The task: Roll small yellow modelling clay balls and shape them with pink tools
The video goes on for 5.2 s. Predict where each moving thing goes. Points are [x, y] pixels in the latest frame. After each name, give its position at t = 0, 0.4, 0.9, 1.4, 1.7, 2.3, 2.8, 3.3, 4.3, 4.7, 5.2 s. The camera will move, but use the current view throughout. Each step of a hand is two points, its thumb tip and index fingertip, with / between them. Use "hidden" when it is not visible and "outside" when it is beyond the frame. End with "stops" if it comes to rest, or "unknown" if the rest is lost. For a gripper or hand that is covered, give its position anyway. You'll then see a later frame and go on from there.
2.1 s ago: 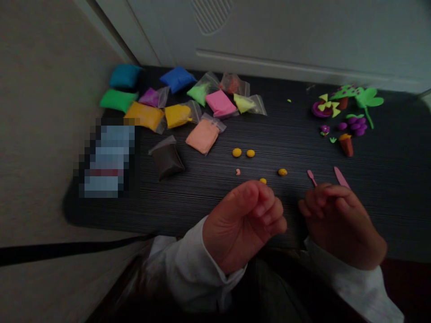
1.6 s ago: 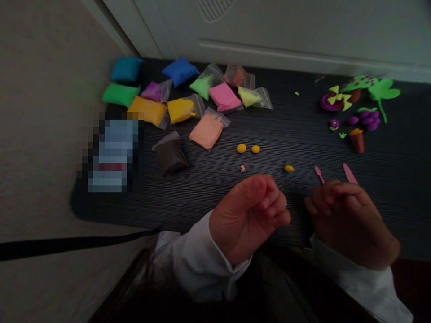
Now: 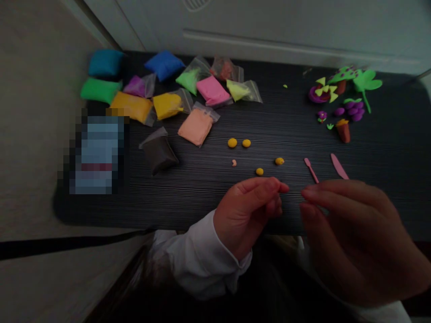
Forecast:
left hand: [278, 177]/[287, 195] [276, 178]/[281, 200] [274, 179]/[287, 181] [273, 180]/[289, 184] [273, 178]/[290, 183] [289, 200]/[295, 196] [287, 194]/[291, 201] [277, 185]/[280, 193] [277, 183]/[285, 193] [280, 185]/[289, 193] [282, 189]/[284, 203]
right hand: [298, 212]/[299, 195] [289, 204]/[291, 189] [283, 199]/[293, 184] [287, 198]/[292, 189] [288, 195]/[291, 187] [290, 208]/[294, 202] [290, 208]/[293, 202] [312, 216]/[316, 219] [318, 206]/[310, 200] [299, 206]/[301, 199] [288, 201]/[288, 191]

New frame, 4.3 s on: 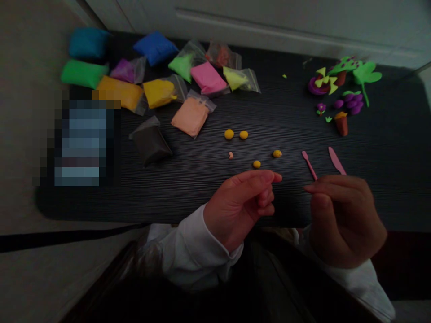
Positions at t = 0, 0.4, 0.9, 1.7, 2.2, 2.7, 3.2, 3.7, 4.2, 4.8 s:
small yellow clay ball: [257, 164] [257, 164] [257, 164] [257, 164] [257, 164] [257, 164] [257, 164] [272, 164] [293, 185] [288, 194]
left hand: [274, 173]/[282, 183] [277, 175]/[286, 184] [279, 180]/[280, 194] [275, 175]/[280, 203] [275, 180]/[292, 182] [276, 180]/[292, 181] [251, 169]/[252, 156] [269, 174]/[269, 163] [292, 198]/[304, 185] [291, 204]/[310, 200]
right hand: [314, 197]/[307, 191] [296, 198]/[299, 189] [284, 193]/[285, 182] [287, 187]/[289, 177] [291, 186]/[292, 180] [293, 183]/[294, 180] [296, 179]/[296, 178] [295, 182]/[300, 177] [303, 193]/[307, 189] [296, 197]/[301, 192]

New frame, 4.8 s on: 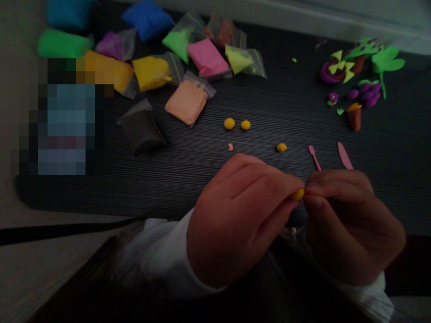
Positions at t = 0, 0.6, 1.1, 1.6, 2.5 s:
small yellow clay ball: [298, 194] [301, 198] [303, 201] [297, 193] [284, 192]
left hand: [298, 205]/[321, 201] [299, 206]/[329, 209] [302, 214]/[313, 200] [293, 211]/[314, 187] [277, 210]/[301, 186]

